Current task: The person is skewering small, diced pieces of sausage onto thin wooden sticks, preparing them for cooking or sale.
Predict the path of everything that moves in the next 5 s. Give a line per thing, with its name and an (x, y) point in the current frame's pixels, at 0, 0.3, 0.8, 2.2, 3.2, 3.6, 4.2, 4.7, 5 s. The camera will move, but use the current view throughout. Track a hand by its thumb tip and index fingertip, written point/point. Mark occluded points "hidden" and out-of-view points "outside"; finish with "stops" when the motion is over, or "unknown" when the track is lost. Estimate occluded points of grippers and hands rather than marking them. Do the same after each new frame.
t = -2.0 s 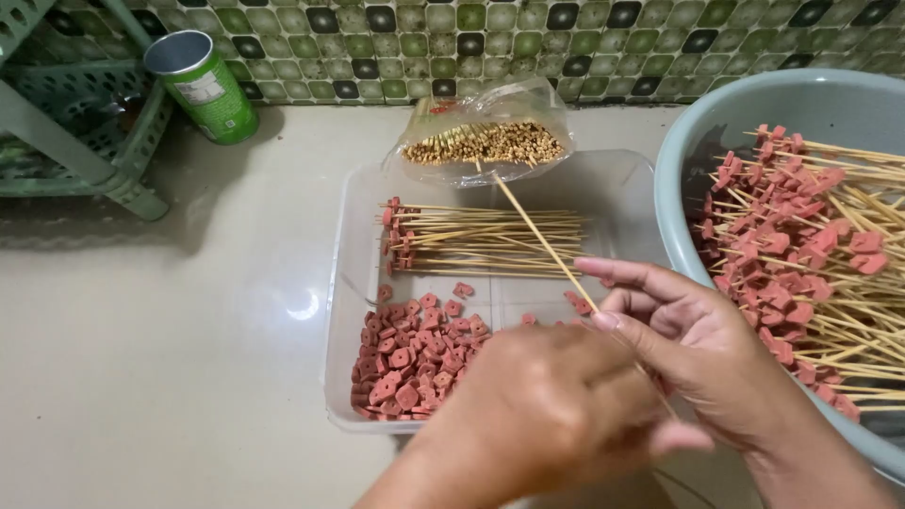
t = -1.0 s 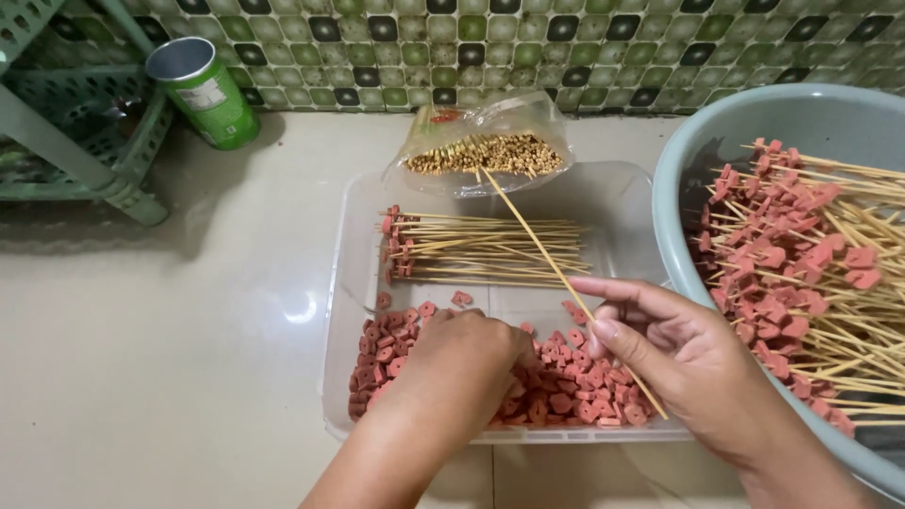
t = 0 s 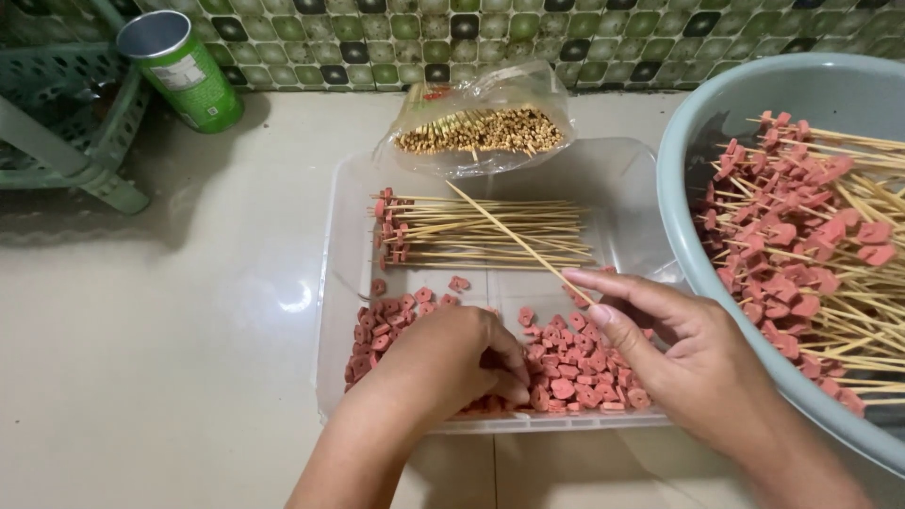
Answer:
thin wooden skewer: (544, 263) (544, 258) (515, 277) (504, 279) (512, 274) (512, 274) (507, 272) (489, 241) hidden
left hand: (508, 401)/(518, 391) (504, 349)/(511, 347) (415, 243)/(409, 216) (420, 239)/(389, 191) (437, 232)/(435, 221) (452, 245)/(443, 226) (457, 250)/(461, 248) (406, 197)/(400, 201) (415, 195)/(413, 207)
right hand: (598, 327)/(571, 281) (602, 326)/(575, 277) (598, 343)/(556, 294) (596, 345)/(553, 301) (600, 343)/(559, 293) (599, 341)/(558, 296) (592, 327)/(563, 278) (589, 331)/(566, 281) (588, 331)/(563, 289)

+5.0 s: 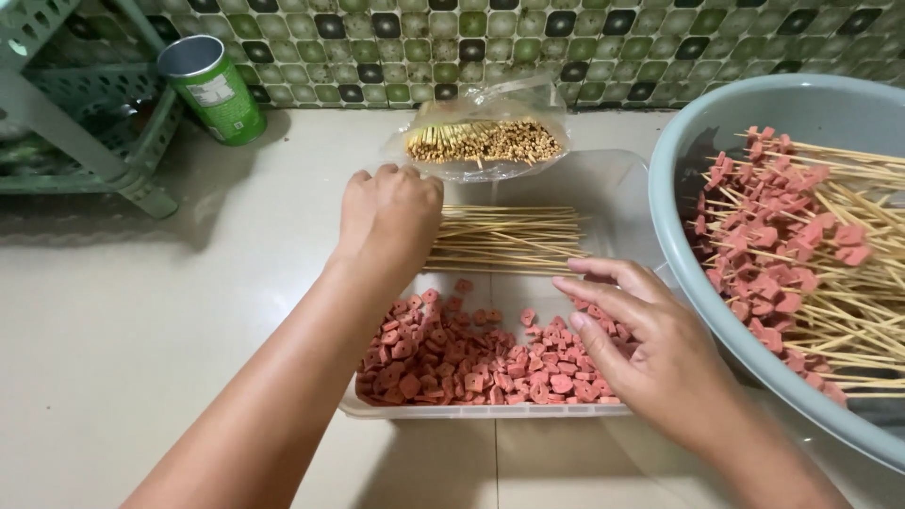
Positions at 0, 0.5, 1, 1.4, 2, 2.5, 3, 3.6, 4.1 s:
thin wooden skewer: hidden hidden hidden hidden hidden (576, 250) (567, 266) (532, 275) (530, 275)
left hand: (420, 200)/(418, 211) (452, 135)/(444, 150) (453, 136)/(452, 158) (417, 159)/(432, 144) (520, 162)/(525, 176) (741, 409)/(761, 401) (479, 216)/(490, 189) (517, 392)/(507, 320) (508, 368)/(527, 356)
right hand: (578, 324)/(556, 285) (582, 326)/(558, 291) (582, 325)/(557, 292) (581, 325)/(558, 276) (587, 328)/(561, 279) (598, 326)/(578, 283) (591, 313)/(566, 281) (580, 318)/(564, 297) (581, 318)/(563, 297)

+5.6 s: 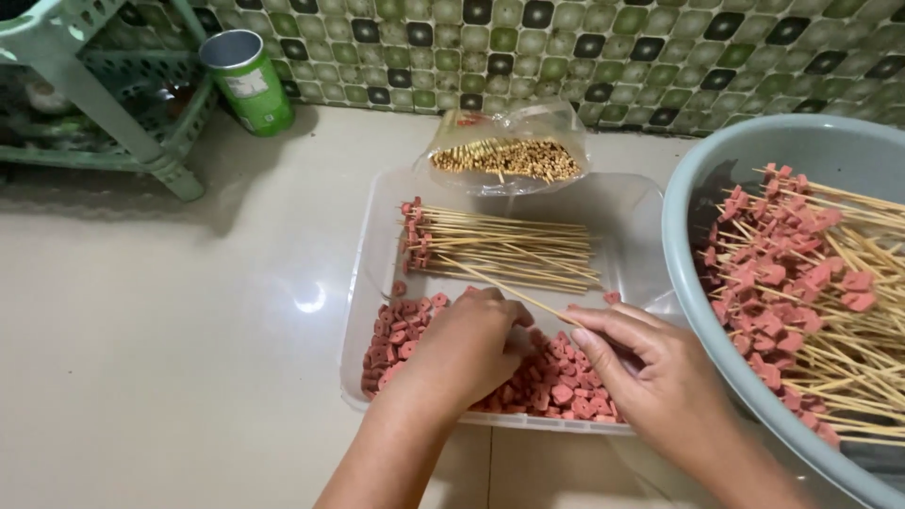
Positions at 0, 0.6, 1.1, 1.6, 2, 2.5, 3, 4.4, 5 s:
thin wooden skewer: (532, 301) (533, 305) (550, 303) (531, 305) (531, 301) (529, 296) (525, 297) (513, 297) (509, 299)
left hand: (514, 345)/(522, 329) (501, 335)/(517, 331) (480, 318)/(501, 289) (469, 262)/(460, 235) (448, 252)/(454, 237) (458, 260)/(451, 236) (451, 248)/(449, 226) (455, 248)/(432, 216) (455, 254)/(432, 220)
right hand: (580, 343)/(568, 322) (584, 346)/(569, 328) (596, 348)/(567, 301) (594, 354)/(561, 309) (598, 353)/(561, 311) (598, 348)/(561, 309) (593, 349)/(562, 310) (584, 363)/(556, 324) (583, 367)/(554, 325)

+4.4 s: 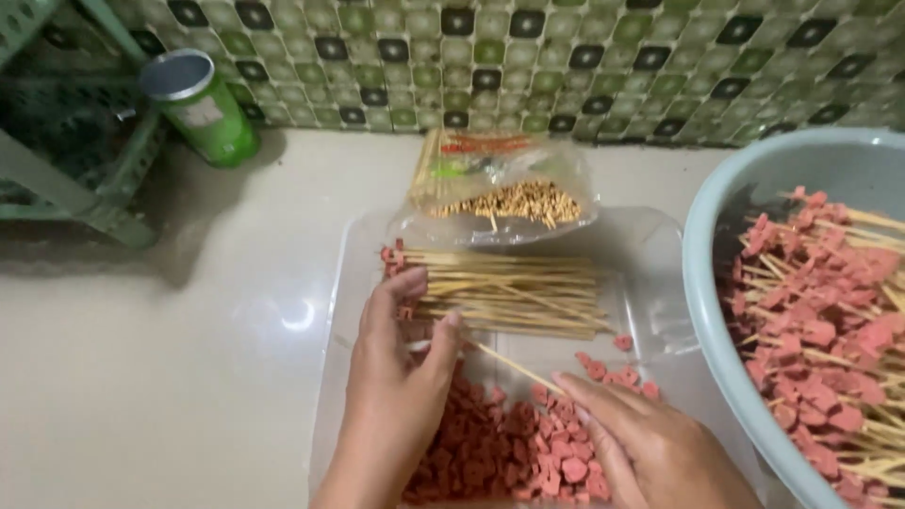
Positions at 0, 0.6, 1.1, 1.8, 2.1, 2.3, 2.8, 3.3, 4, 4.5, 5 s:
thin wooden skewer: (520, 369) (516, 371) (516, 377) (517, 375) (520, 378) (522, 379) (523, 394) (521, 389) (523, 393) (518, 392) (513, 399)
left hand: (453, 321)/(425, 280) (453, 329)/(425, 283) (453, 327)/(425, 282) (454, 329)/(426, 283) (455, 329)/(429, 280) (460, 324)/(429, 278) (468, 339)/(463, 310) (464, 336)/(459, 316) stops
right hand: (603, 439)/(570, 392) (603, 443)/(567, 394) (605, 446)/(569, 394) (608, 442)/(569, 393) (606, 442)/(569, 393) (609, 442)/(573, 398) (602, 444)/(563, 403) (603, 443)/(567, 401) (605, 443)/(562, 402) stops

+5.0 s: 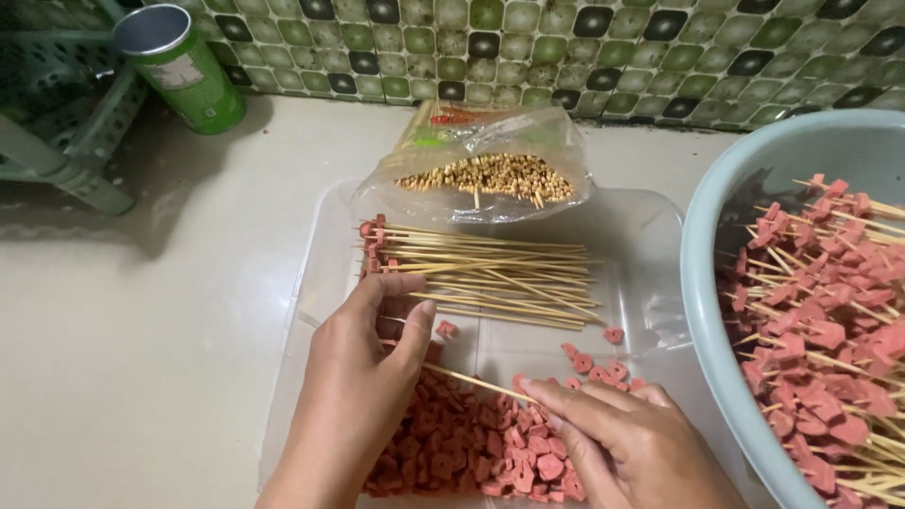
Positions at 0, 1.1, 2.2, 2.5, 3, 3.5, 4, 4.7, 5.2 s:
thin wooden skewer: (481, 383) (483, 373) (499, 384) (510, 379) (494, 280) hidden hidden hidden hidden
thin wooden skewer: hidden hidden hidden hidden hidden hidden hidden (585, 366) (568, 342)
left hand: (422, 315)/(422, 292) (421, 313)/(420, 306) (451, 326)/(450, 304) (476, 373)/(484, 370) (432, 247)/(434, 262) (481, 231)/(460, 250) (457, 200)/(462, 198) (658, 506)/outside (507, 408)/(483, 407)
right hand: (572, 442)/(528, 392) (573, 431)/(532, 387) (570, 429)/(536, 390) (569, 421)/(542, 379) (573, 425)/(553, 382) (569, 440)/(538, 404) (574, 437)/(543, 401) (631, 372)/(580, 323) (598, 388)/(564, 356)

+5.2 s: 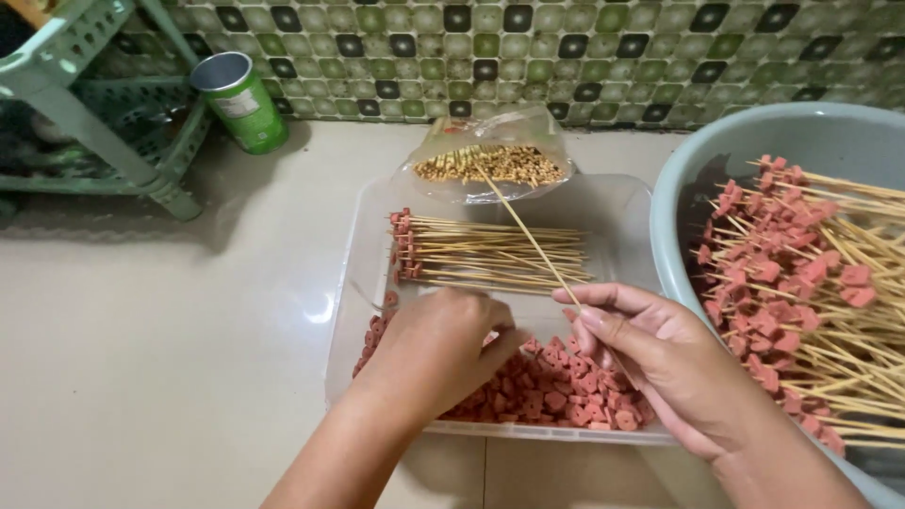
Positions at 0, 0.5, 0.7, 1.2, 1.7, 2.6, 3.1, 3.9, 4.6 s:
thin wooden skewer: (563, 286) (550, 288) (544, 287) (543, 289) (497, 315) (504, 308) (497, 300) (501, 280) (501, 251)
left hand: (514, 337)/(494, 341) (484, 365)/(489, 354) (474, 353)/(499, 347) (460, 343)/(489, 316) (417, 278)/(412, 244) (418, 271)/(408, 241) (423, 265)/(426, 252) (435, 288)/(446, 288) (443, 241)/(449, 233)
right hand: (589, 319)/(560, 300) (581, 324)/(551, 307) (582, 325)/(550, 307) (581, 324)/(548, 310) (569, 366)/(527, 331) (572, 361)/(530, 324) (569, 358)/(530, 318) (560, 337)/(548, 292) (561, 344)/(545, 308)

